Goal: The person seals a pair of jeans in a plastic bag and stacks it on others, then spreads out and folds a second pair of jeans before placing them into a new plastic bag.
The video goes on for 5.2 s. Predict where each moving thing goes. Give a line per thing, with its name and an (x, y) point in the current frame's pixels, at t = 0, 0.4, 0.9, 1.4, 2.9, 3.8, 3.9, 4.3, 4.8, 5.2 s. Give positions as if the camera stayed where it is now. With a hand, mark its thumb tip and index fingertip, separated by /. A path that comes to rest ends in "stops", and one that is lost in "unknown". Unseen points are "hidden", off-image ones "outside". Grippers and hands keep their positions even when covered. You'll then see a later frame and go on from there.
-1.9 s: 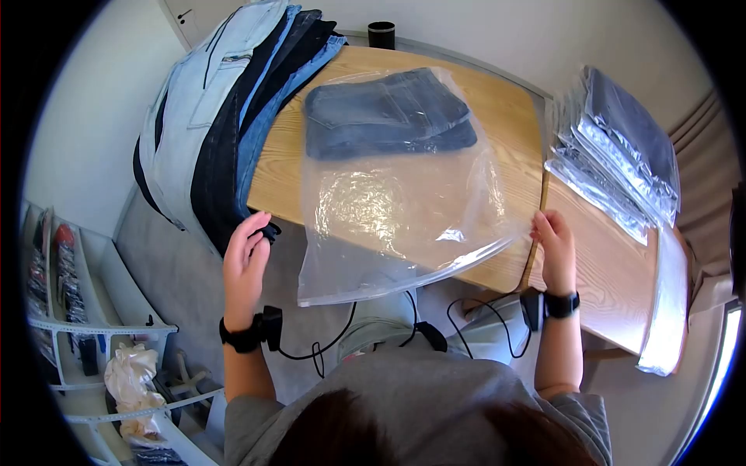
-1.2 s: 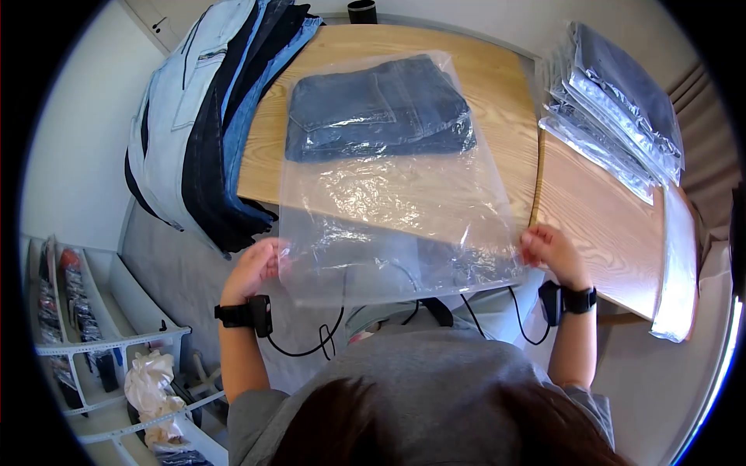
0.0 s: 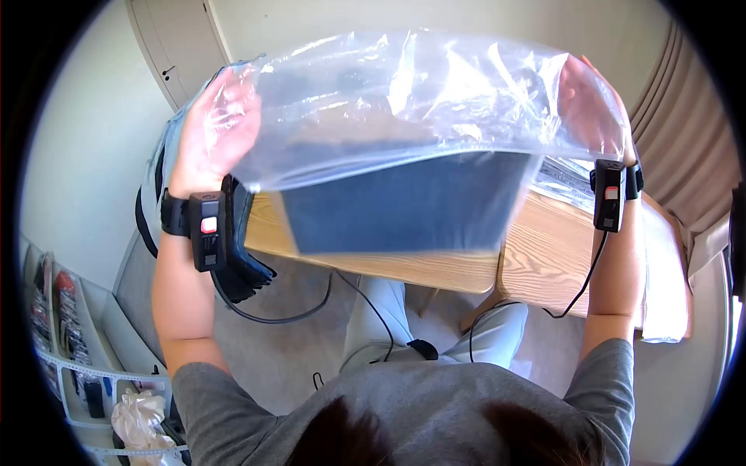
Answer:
clear plastic bag with folded dark blue jeans: (406, 157) (414, 221) (413, 234) (414, 226) (420, 210) (423, 227) (423, 226) (421, 227) (422, 224) (422, 221)
left hand: (228, 69)/(244, 70) (287, 208)/(295, 224) (324, 269)/(317, 237) (340, 273)/(351, 259) (320, 222)/(326, 239) (331, 235)/(333, 254) (329, 234)/(324, 243) (397, 267)/(416, 222) unknown
right hand: (587, 61)/(562, 58) (565, 214)/(549, 236) (512, 270)/(516, 237) (501, 276)/(489, 265) (517, 243)/(507, 249) (490, 253)/(495, 234) (441, 259)/(442, 235) (434, 243)/(432, 221) unknown

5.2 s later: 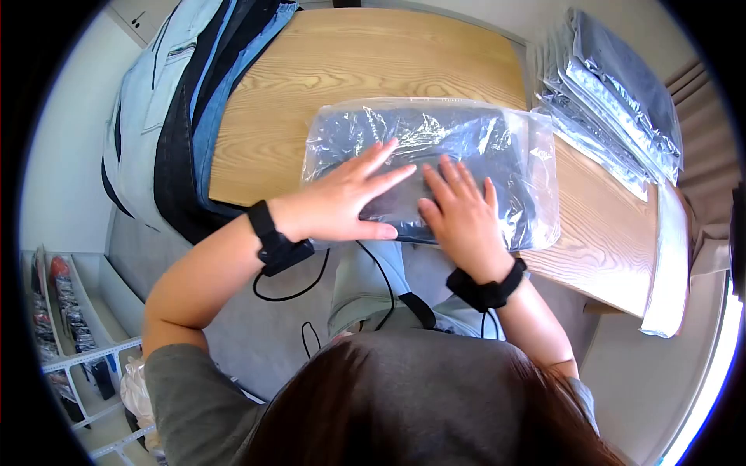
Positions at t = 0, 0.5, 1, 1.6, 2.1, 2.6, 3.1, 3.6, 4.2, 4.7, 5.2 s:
clear plastic bag with folded dark blue jeans: (429, 169) (423, 170) (434, 175) (435, 175) (425, 180) (429, 174) (415, 134) (397, 120) (417, 183) (418, 179) (417, 176)
left hand: (388, 231)/(410, 165) (373, 211)/(389, 166) (376, 209)/(389, 162) (354, 235)/(366, 184) (345, 251)/(363, 220) (336, 218)/(354, 188) (270, 138)/(288, 99) (296, 142)/(291, 126) (310, 160)/(293, 152) (361, 219)/(380, 175) (364, 216)/(383, 177)
right hand: (425, 196)/(433, 161) (402, 192)/(404, 161) (445, 195)/(451, 161) (481, 217)/(486, 187) (498, 241)/(497, 214) (501, 243)/(513, 203) (513, 187)/(527, 126) (490, 148)/(497, 132) (523, 183)/(530, 173) (445, 219)/(449, 177) (443, 215)/(447, 178)

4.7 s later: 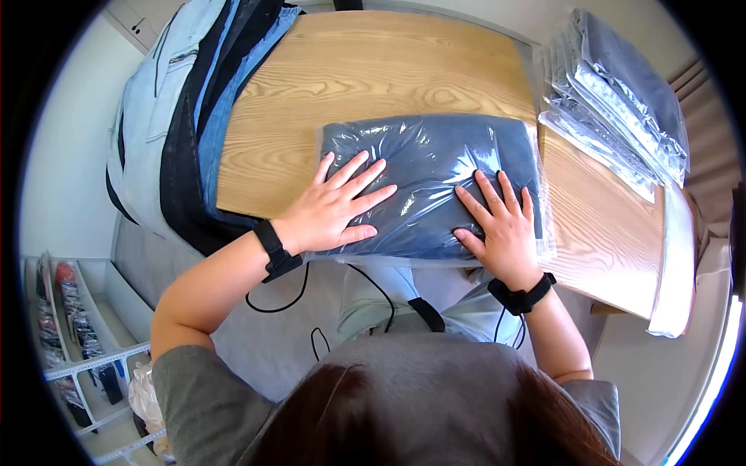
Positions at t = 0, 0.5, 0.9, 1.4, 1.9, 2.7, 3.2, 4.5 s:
clear plastic bag with folded dark blue jeans: (429, 189) (428, 187) (436, 186) (433, 184) (438, 189) (429, 187) (426, 187) (472, 219)
left hand: (373, 230)/(391, 184) (376, 226)/(394, 187) (377, 224)/(394, 181) (377, 239)/(397, 196) (360, 230)/(374, 185) (346, 252)/(348, 251) (329, 254)/(338, 240) (242, 186)/(253, 202)
right hand: (457, 228)/(460, 186) (454, 224)/(458, 187) (412, 229)/(417, 189) (413, 221)/(419, 182) (461, 235)/(473, 197) (502, 242)/(511, 198) (509, 230)/(521, 192) (628, 241)/(615, 244)

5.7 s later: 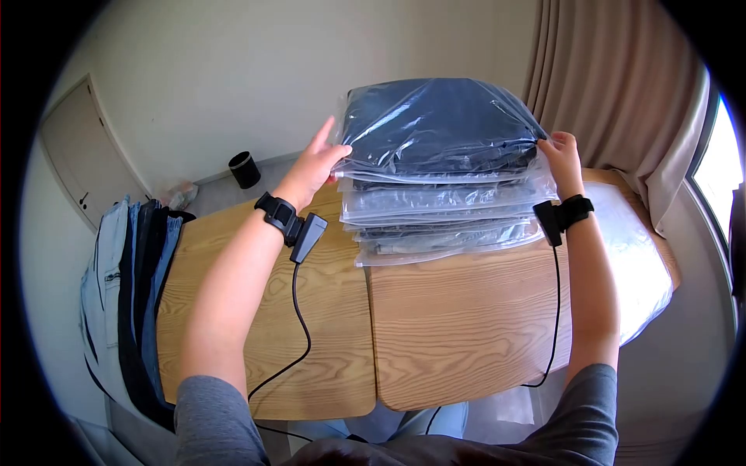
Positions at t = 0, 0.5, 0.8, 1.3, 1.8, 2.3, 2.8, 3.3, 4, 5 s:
light blue drawstring jeans: (107, 291) (107, 291) (107, 291) (107, 291) (112, 319) (104, 326) (137, 371) (116, 394) (156, 337) (143, 376)
left hand: (347, 142)/(333, 122) (323, 166)/(313, 119) (214, 253)/(194, 189) (129, 360)/(108, 341) (124, 358)/(115, 355) (114, 360)/(118, 362) (225, 399)/(226, 396) (124, 421)/(124, 411) (98, 333)/(94, 332) (186, 393)/(162, 362)
right hand: (543, 138)/(549, 135) (505, 156)/(521, 129) (437, 252)/(437, 228) (287, 380)/(280, 368) (291, 388)/(285, 376) (290, 392)/(283, 385) (268, 410)/(262, 397) (229, 424)/(220, 406) (231, 434)/(219, 419) (190, 414)/(173, 385)

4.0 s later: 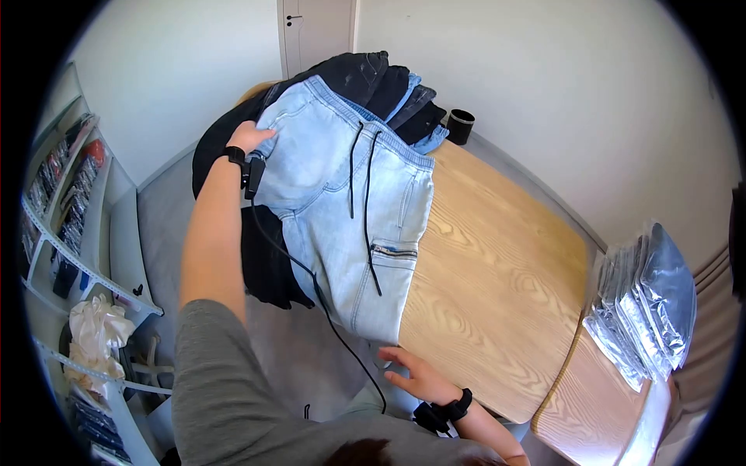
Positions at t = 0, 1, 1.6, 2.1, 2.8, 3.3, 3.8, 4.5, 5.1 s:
light blue drawstring jeans: (338, 198) (352, 244) (376, 320) (297, 457) (256, 389) (243, 361) (231, 316) (241, 344) (273, 366)
left hand: (272, 130)/(262, 124) (413, 314)/(410, 261) (326, 307)/(319, 268) (111, 444)/(96, 398) (125, 350)/(127, 336) (149, 318)/(156, 315) (255, 331)/(244, 338) (295, 391)/(284, 348) (248, 331)/(228, 301)
right hand: (388, 372)/(383, 347) (371, 327)/(380, 285) (419, 315)/(443, 285) (419, 324)/(425, 289) (394, 303)/(389, 272) (309, 286)/(304, 273) (264, 329)/(257, 320) (294, 350)/(282, 322) (303, 327)/(309, 275)

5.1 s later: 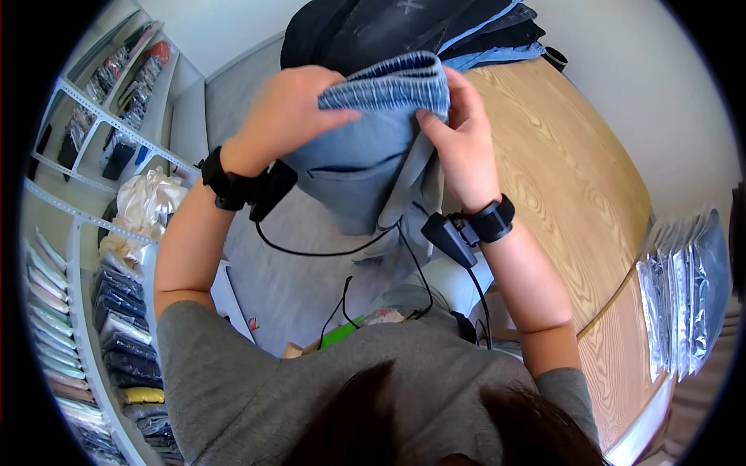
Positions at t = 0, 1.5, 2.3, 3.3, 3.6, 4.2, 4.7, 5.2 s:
light blue drawstring jeans: (367, 157) (291, 94) (652, 263) (576, 278) (584, 294) (556, 294) (595, 324) (598, 320)
right hand: (419, 110)/(436, 68) (451, 196)/(449, 193) unknown

